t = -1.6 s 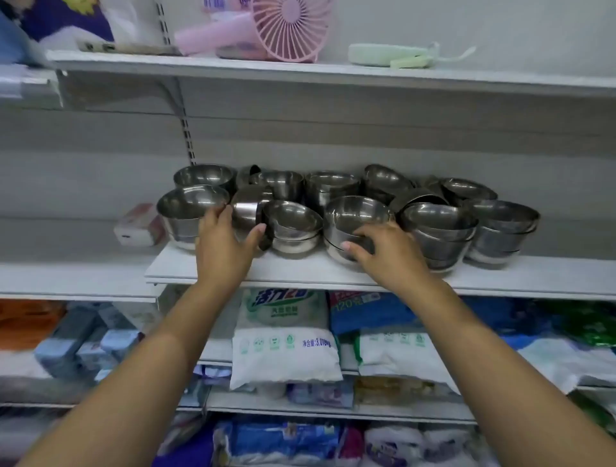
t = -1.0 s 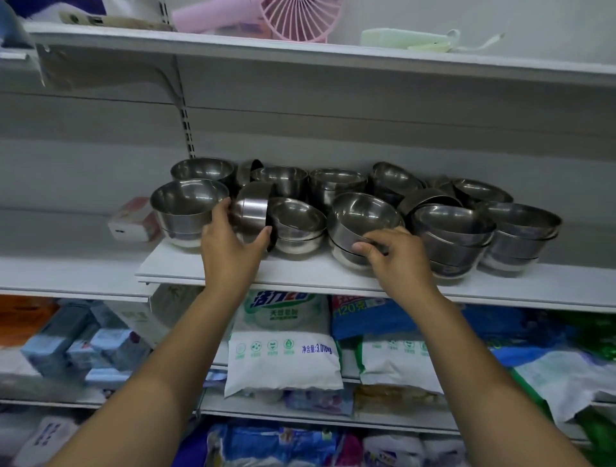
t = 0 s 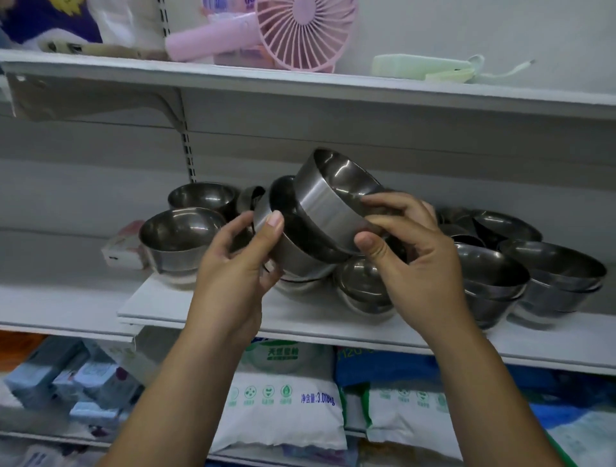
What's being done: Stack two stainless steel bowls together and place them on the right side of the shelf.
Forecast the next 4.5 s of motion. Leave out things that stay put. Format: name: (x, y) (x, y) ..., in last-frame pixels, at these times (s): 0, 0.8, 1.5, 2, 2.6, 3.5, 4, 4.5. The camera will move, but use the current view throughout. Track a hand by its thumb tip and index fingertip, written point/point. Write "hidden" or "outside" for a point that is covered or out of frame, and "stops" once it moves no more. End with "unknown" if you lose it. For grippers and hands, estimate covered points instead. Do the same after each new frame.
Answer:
straight-sided steel bowl: (294, 236) (394, 240) outside outside outside outside outside outside
straight-sided steel bowl: (339, 197) (419, 196) outside outside outside outside outside outside
left hand: (280, 219)/(261, 213) (374, 202)/(369, 199) outside/(590, 247) outside outside outside/(612, 294) outside/(614, 288) outside
right hand: (358, 233)/(353, 224) (443, 222)/(474, 176) outside outside outside outside outside outside

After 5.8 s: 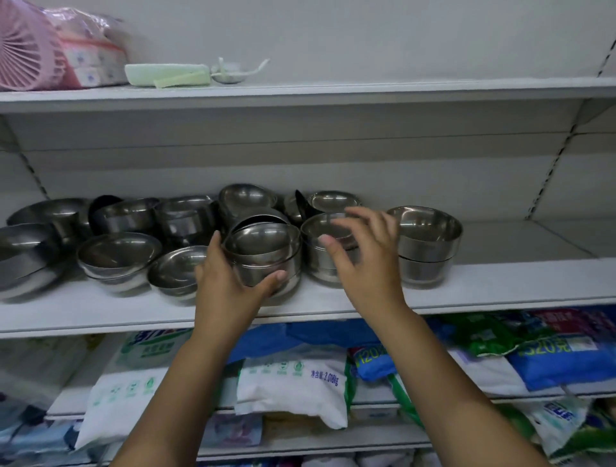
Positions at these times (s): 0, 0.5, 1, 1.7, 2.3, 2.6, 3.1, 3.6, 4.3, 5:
straight-sided steel bowl: (258, 219) (258, 219) (266, 216) (267, 214) (270, 213) (268, 217) (262, 231) (239, 193) (287, 196) (443, 195)
stack of large steel bowls: (267, 273) (267, 273) (267, 273) (260, 276) (253, 283) (260, 285) (278, 295) (264, 282) (259, 277) (259, 277)
small rounded steel bowl: (262, 244) (262, 244) (262, 244) (260, 243) (254, 251) (261, 253) (280, 264) (265, 252) (257, 245) (257, 245)
left hand: (284, 272)/(217, 230) (229, 229)/(222, 221) (250, 223)/(257, 211) (256, 213)/(264, 199) (256, 205)/(265, 208) (254, 205)/(262, 209) (247, 195)/(256, 202) (194, 181)/(200, 192) (236, 178)/(236, 173) (361, 203)/(354, 198)
right hand: (324, 235)/(333, 223) (277, 246)/(283, 241) (254, 259)/(275, 249) (257, 265)/(274, 251) (246, 276)/(264, 262) (219, 307)/(264, 255) (244, 319)/(278, 270) (230, 306)/(266, 244) (237, 248)/(322, 182) (418, 215)/(487, 173)

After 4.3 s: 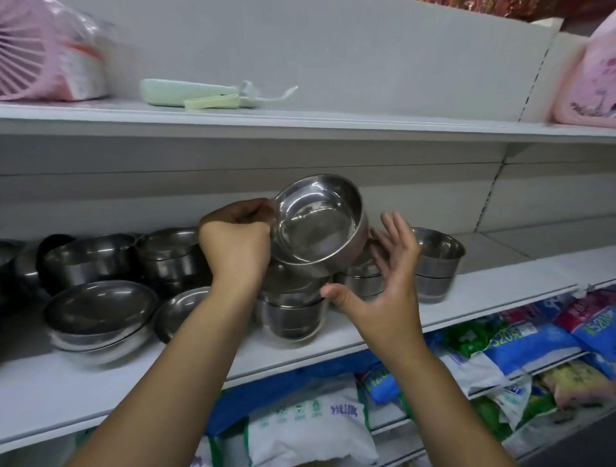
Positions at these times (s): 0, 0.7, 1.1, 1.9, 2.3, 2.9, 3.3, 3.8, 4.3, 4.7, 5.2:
straight-sided steel bowl: (433, 285) (433, 285) (433, 285) (433, 285) (433, 285) (433, 285) (438, 284) (469, 264) outside outside outside
straight-sided steel bowl: (436, 253) (436, 253) (436, 253) (436, 253) (436, 253) (436, 253) (448, 264) (482, 246) outside outside outside
straight-sided steel bowl: (319, 224) (452, 217) (424, 232) (435, 233) (431, 232) (431, 232) (433, 233) (473, 216) outside outside outside
left hand: (274, 208)/(273, 203) (405, 229)/(390, 224) (386, 270)/(372, 264) (366, 272)/(351, 273) (336, 282)/(310, 277) (450, 234)/(417, 217) (460, 234)/(423, 227) (487, 219)/(473, 202) outside outside outside
right hand: (322, 288)/(389, 212) (453, 237)/(493, 198) (438, 246)/(456, 211) (461, 240)/(475, 207) (430, 238)/(445, 218) (464, 277)/(470, 246) (451, 293)/(438, 247) (477, 271)/(480, 236) outside outside outside

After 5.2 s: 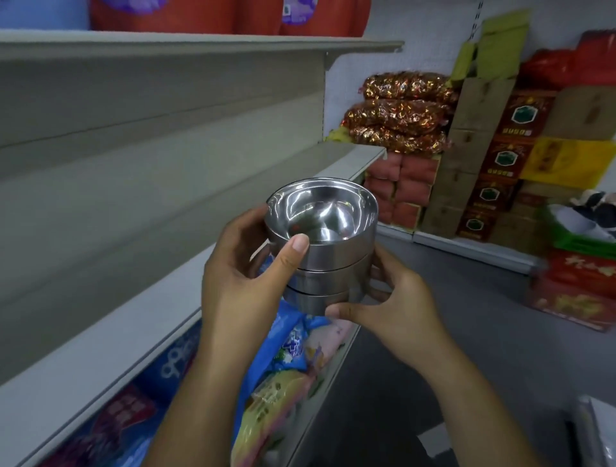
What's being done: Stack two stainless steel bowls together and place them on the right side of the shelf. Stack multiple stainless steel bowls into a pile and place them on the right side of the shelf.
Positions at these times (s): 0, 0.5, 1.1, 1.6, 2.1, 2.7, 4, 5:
straight-sided steel bowl: (323, 299) (319, 187) (293, 174) (285, 167) (284, 166) (282, 167) (219, 194) hidden
straight-sided steel bowl: (324, 276) (320, 176) (288, 165) (280, 156) (278, 154) (276, 154) (213, 179) hidden
straight-sided steel bowl: (321, 221) (318, 135) (283, 136) (278, 130) (278, 130) (281, 129) (210, 149) hidden
left hand: (301, 241)/(280, 207) (309, 146)/(292, 128) (282, 139)/(258, 131) (279, 156)/(262, 147) (281, 157)/(262, 144) (281, 145)/(259, 141) (184, 191)/(148, 166) unknown
right hand: (329, 317)/(350, 246) (326, 198)/(336, 156) (299, 179)/(291, 154) (289, 167)/(283, 147) (287, 166)/(284, 142) (291, 167)/(289, 142) (217, 204)/(219, 175) unknown

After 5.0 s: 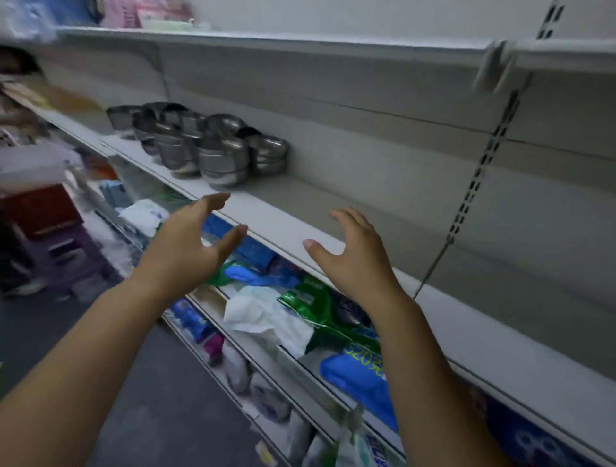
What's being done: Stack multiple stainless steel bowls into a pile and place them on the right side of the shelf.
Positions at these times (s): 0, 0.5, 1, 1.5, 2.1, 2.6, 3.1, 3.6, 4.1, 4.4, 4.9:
small rounded steel bowl: hidden (176, 137) (176, 137) (172, 134) (168, 111) (198, 131) (243, 164) (261, 195) (269, 192) (269, 176) (274, 178)
small rounded steel bowl: (221, 147) (221, 147) (221, 147) (220, 149) (213, 120) (240, 133) (266, 145) (271, 179) (283, 180) (282, 167) (286, 169)
small rounded steel bowl: (269, 146) (269, 146) (269, 146) (269, 146) (269, 146) (269, 146) (269, 146) (269, 146) (269, 146) (275, 150) (285, 154)
left hand: (245, 226)/(225, 193) (181, 155)/(167, 137) (168, 141)/(154, 120) (162, 136)/(161, 135) (153, 118)/(154, 116) (176, 140)/(180, 136) (222, 176)/(232, 154) (250, 198)/(256, 169) (228, 151)/(228, 151) (254, 132)/(255, 133) (267, 138)/(261, 142)
right hand: (308, 240)/(329, 208) (219, 170)/(235, 157) (190, 142)/(210, 154) (198, 146)/(198, 153) (188, 114)/(190, 117) (212, 128)/(213, 125) (239, 138)/(249, 144) (249, 186)/(255, 177) (254, 180)/(296, 162) (257, 171)/(280, 158) (263, 173)/(288, 157)

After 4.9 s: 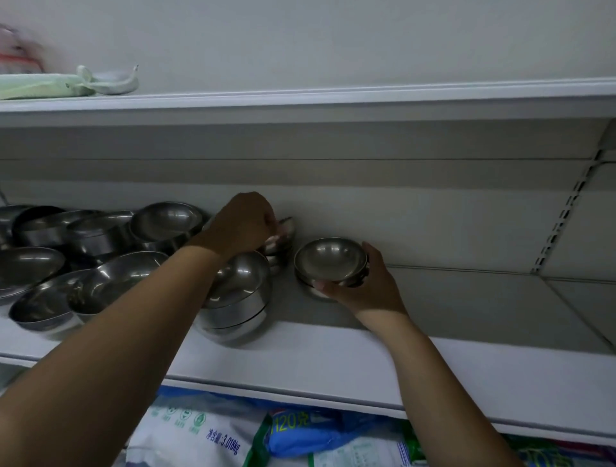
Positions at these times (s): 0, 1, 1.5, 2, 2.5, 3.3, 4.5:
small rounded steel bowl: (329, 284) (334, 295) (331, 291) (332, 291) (331, 292) (353, 282) (353, 283)
small rounded steel bowl: (331, 262) (336, 282) (333, 280) (334, 280) (333, 281) (355, 272) (354, 274)
small rounded steel bowl: (279, 232) (337, 258) (331, 256) (333, 257) (334, 259) (353, 257) (354, 261)
small rounded steel bowl: (277, 249) (280, 250) (281, 250) (280, 251) (316, 236) (352, 240) (354, 240)
small rounded steel bowl: (276, 264) (276, 264) (276, 264) (276, 264) (276, 264) (276, 264) (280, 252)
left hand: (279, 226)/(267, 233) (316, 250)/(319, 252) (294, 259)/(276, 257) (279, 243)/(270, 252) (306, 215)/(309, 221) (293, 252)/(282, 246) (281, 259)/(266, 257)
right hand: (316, 285)/(351, 250) (321, 292)/(352, 248) (314, 300)/(350, 247) (317, 298)/(353, 251) (314, 300)/(351, 246) (328, 287)/(379, 243) (331, 286)/(379, 245)

